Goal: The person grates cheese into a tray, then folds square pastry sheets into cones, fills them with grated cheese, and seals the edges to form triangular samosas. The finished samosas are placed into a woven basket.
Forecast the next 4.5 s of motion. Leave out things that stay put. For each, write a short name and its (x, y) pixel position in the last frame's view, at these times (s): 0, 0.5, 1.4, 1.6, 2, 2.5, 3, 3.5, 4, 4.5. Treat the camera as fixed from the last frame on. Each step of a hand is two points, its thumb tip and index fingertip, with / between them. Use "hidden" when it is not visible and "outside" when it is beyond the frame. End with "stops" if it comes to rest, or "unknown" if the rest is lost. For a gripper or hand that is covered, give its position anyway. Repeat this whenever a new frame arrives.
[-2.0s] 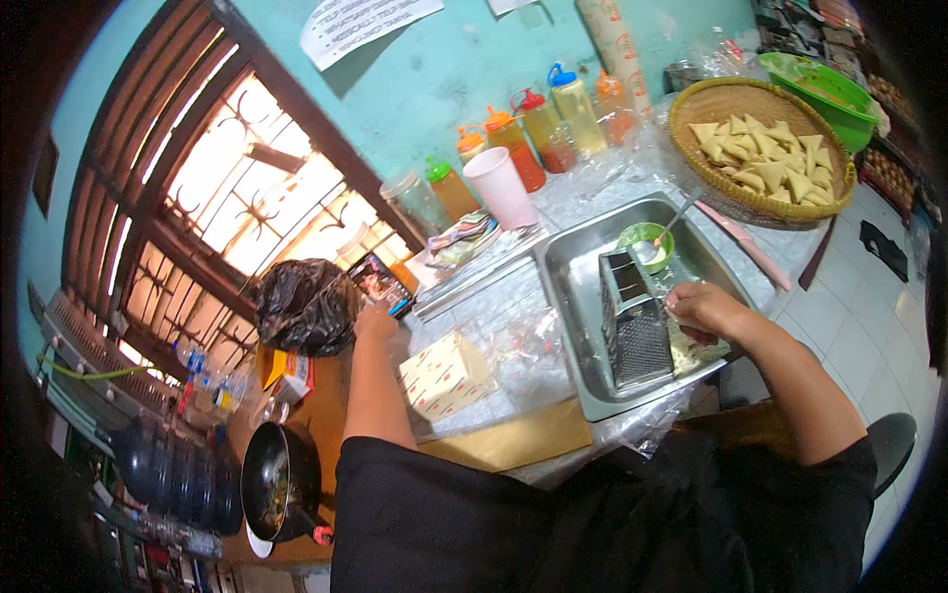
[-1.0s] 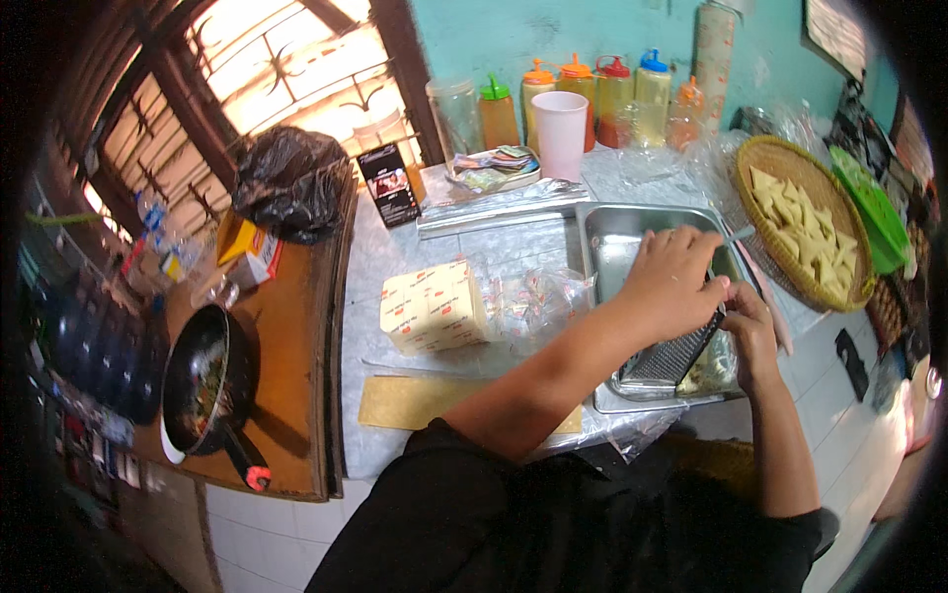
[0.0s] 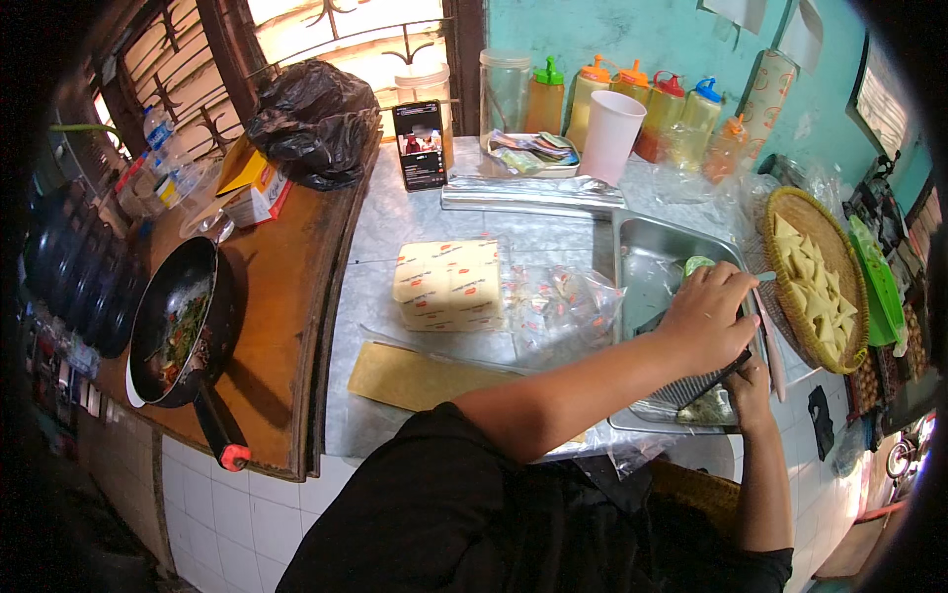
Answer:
metal box grater: (696, 378) (696, 380) (691, 382) (691, 378) (686, 384) (687, 365) (696, 361) stops
small piece of cheese: hidden hidden hidden hidden hidden (702, 326) (691, 328) (684, 331) (680, 325) (684, 336)
left hand: (748, 323)/(750, 284) (749, 323)/(751, 283) (748, 323)/(752, 281) (749, 323)/(752, 281) (742, 319)/(748, 277) (724, 304)/(731, 269) (736, 301)/(738, 266) stops
right hand: (731, 380)/(728, 329) (727, 381)/(717, 349) (739, 362)/(742, 325) (725, 370)/(723, 329) (731, 354)/(734, 329) (712, 326)/(713, 320) (704, 322)/(702, 316) (689, 336)/(686, 329) (687, 324)/(686, 321) (691, 338)/(689, 325)

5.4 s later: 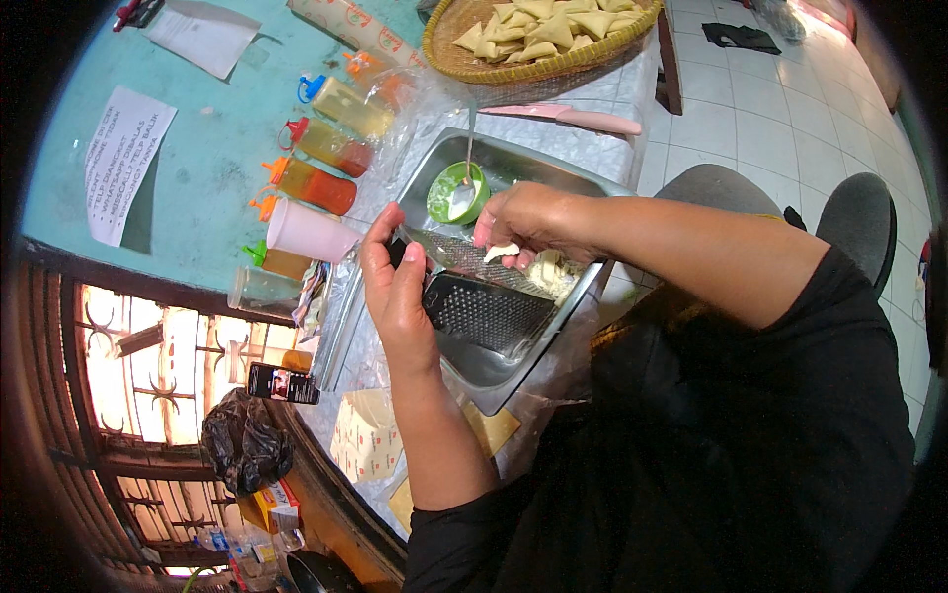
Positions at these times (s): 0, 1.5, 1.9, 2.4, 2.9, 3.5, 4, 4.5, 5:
small piece of cheese: (501, 252) hidden hidden hidden hidden (462, 255) hidden hidden hidden
left hand: (411, 246)/(394, 207) (409, 245)/(392, 206) (413, 245)/(393, 206) (411, 243)/(392, 206) (406, 247)/(393, 209) (403, 249)/(392, 210) (398, 253)/(388, 214) stops
right hand: (495, 249)/(478, 245) (441, 234)/(434, 275) (437, 233)/(422, 281) (491, 261)/(497, 251) (552, 265)/(538, 255) (495, 283)/(453, 233) (526, 314)/(485, 253) (492, 327)/(438, 269) (523, 326)/(475, 252)

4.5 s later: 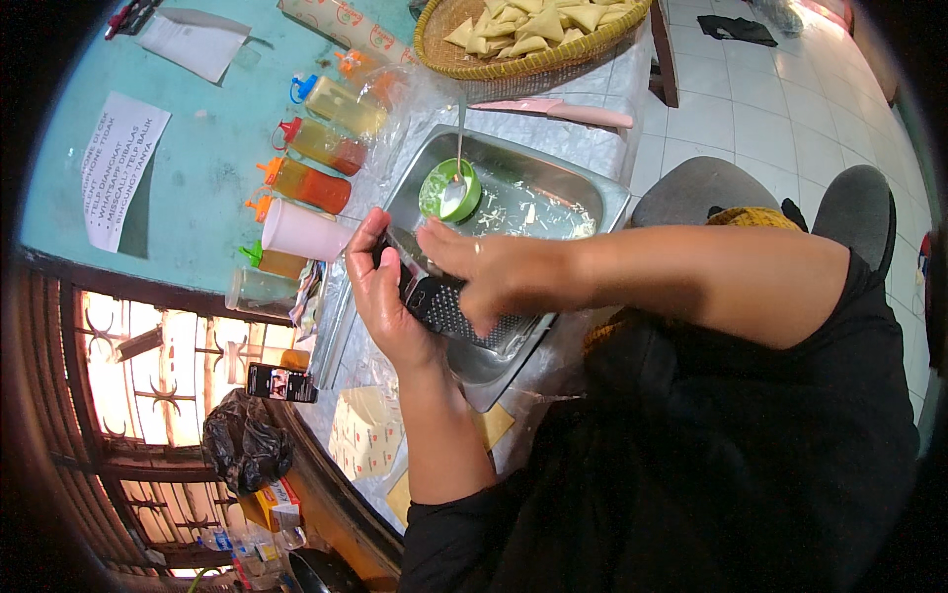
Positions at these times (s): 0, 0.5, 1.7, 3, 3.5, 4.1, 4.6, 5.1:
metal box grater: (447, 301) (447, 293) (453, 303) (453, 304) (457, 300) (449, 294) (453, 286) (426, 270)
left hand: (382, 255)/(374, 217) (378, 255)/(368, 220) (384, 256)/(374, 224) (387, 255)/(369, 223) (386, 254)/(366, 221) (425, 306)/(369, 226) (438, 304)/(368, 224) (427, 311)/(319, 237)
right hand: (481, 326)/(427, 269) (512, 324)/(464, 251) (488, 326)/(448, 242) (511, 330)/(466, 244) (523, 280)/(519, 270) (543, 254)/(538, 246) (514, 271)/(505, 264) (498, 223)/(467, 214)

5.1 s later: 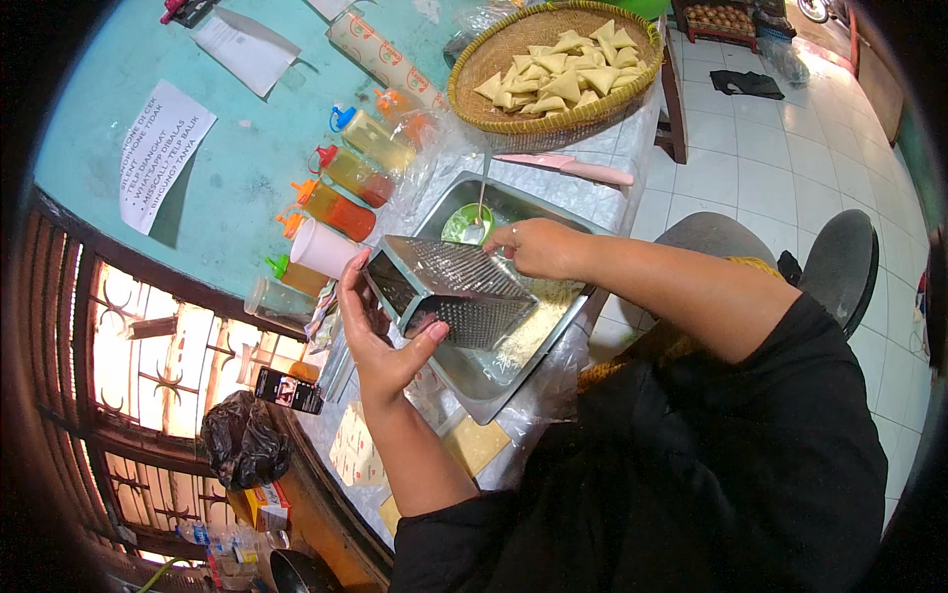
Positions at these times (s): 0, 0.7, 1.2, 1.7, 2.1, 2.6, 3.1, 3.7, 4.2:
metal box grater: (452, 292) (448, 302) (508, 294) (486, 282) (455, 293) (436, 268) (473, 276) (417, 273) (348, 320)
left hand: (448, 326)/(363, 253) (476, 350)/(360, 281) (504, 344)/(431, 264) (501, 325)/(408, 248) (493, 329)/(374, 260) (348, 290)/(364, 257) (390, 285)/(397, 265) (338, 297)/(339, 279) (268, 326)/(271, 316)
right hand: (513, 262)/(486, 252) (498, 270)/(484, 264) (502, 242)/(496, 251) (480, 195)/(462, 236) (499, 192)/(489, 228) (501, 192)/(477, 205) (462, 224)/(440, 250) (497, 232)/(487, 238) (555, 283)/(548, 280)

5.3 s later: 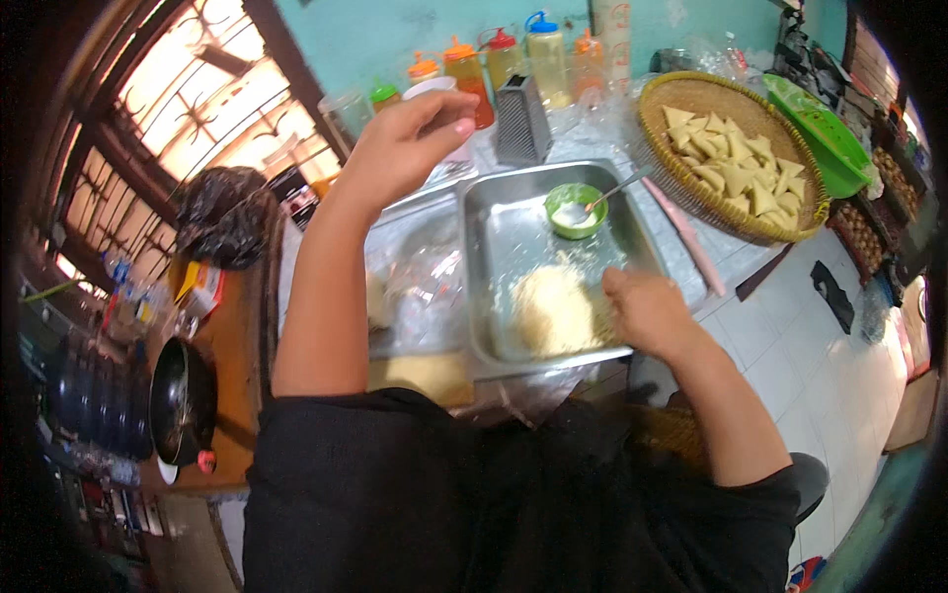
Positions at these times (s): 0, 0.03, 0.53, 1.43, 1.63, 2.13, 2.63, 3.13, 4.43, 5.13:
stainless steel tray: (560, 264) (561, 269) (564, 315) (541, 276) (545, 262) (560, 243) (562, 244) (563, 246) (565, 247) (571, 246)
stack of long pastry sheets: (419, 378) (419, 378) (376, 418) (358, 390) (365, 378) (390, 364) stops
left hand: (464, 122)/(469, 100) (449, 145)/(457, 119) (454, 399)/(450, 355) (451, 383)/(444, 345) (465, 381)/(462, 331) (494, 369)/(495, 322) (480, 384)/(496, 358) (484, 382)/(494, 362) (477, 373)/(479, 364) (484, 371)/(481, 363)
right hand: (615, 302)/(614, 290) (617, 304)/(616, 290) (636, 312)/(627, 295) (617, 311)/(618, 307) (632, 301)/(634, 296) (659, 280)/(658, 275) stops

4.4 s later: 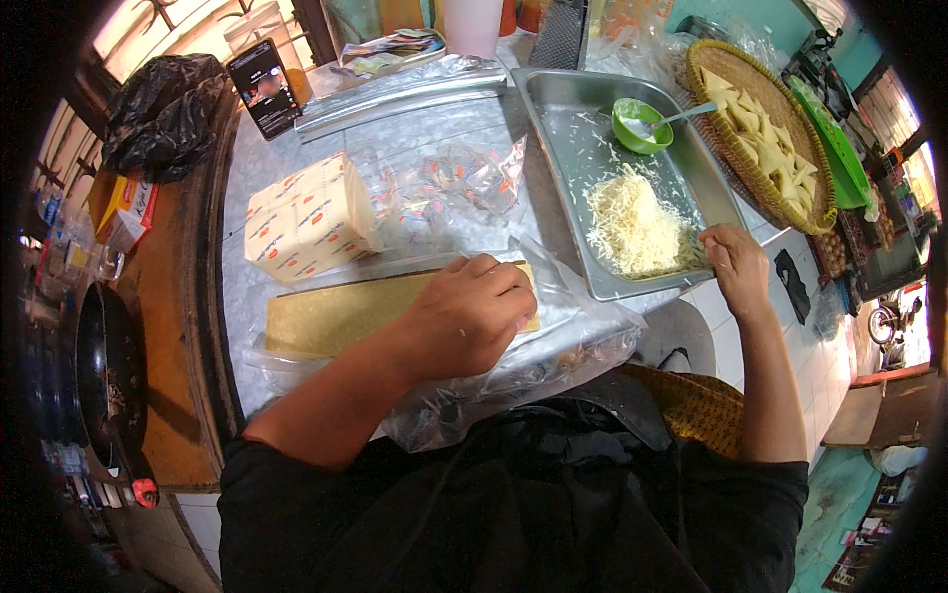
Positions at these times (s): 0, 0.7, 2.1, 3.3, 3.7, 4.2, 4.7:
stainless steel tray: (627, 185) (630, 185) (635, 177) (630, 174) (636, 167) stops
stack of long pastry sheets: (400, 308) (398, 309) (392, 309) (402, 300) (421, 297) (567, 292) (743, 257)
left hand: (515, 325)/(521, 313) (526, 322)/(525, 312) (518, 305)/(520, 278) (272, 310)/(249, 266) (293, 308)/(266, 261) (553, 287)/(576, 240) (698, 338)/(758, 287)
right hand: (716, 244)/(709, 239) (714, 243)/(708, 239) (719, 241)/(713, 238) (704, 264)/(707, 257) (684, 297)/(688, 284) (572, 301)/(570, 239) (774, 343)/(772, 275)

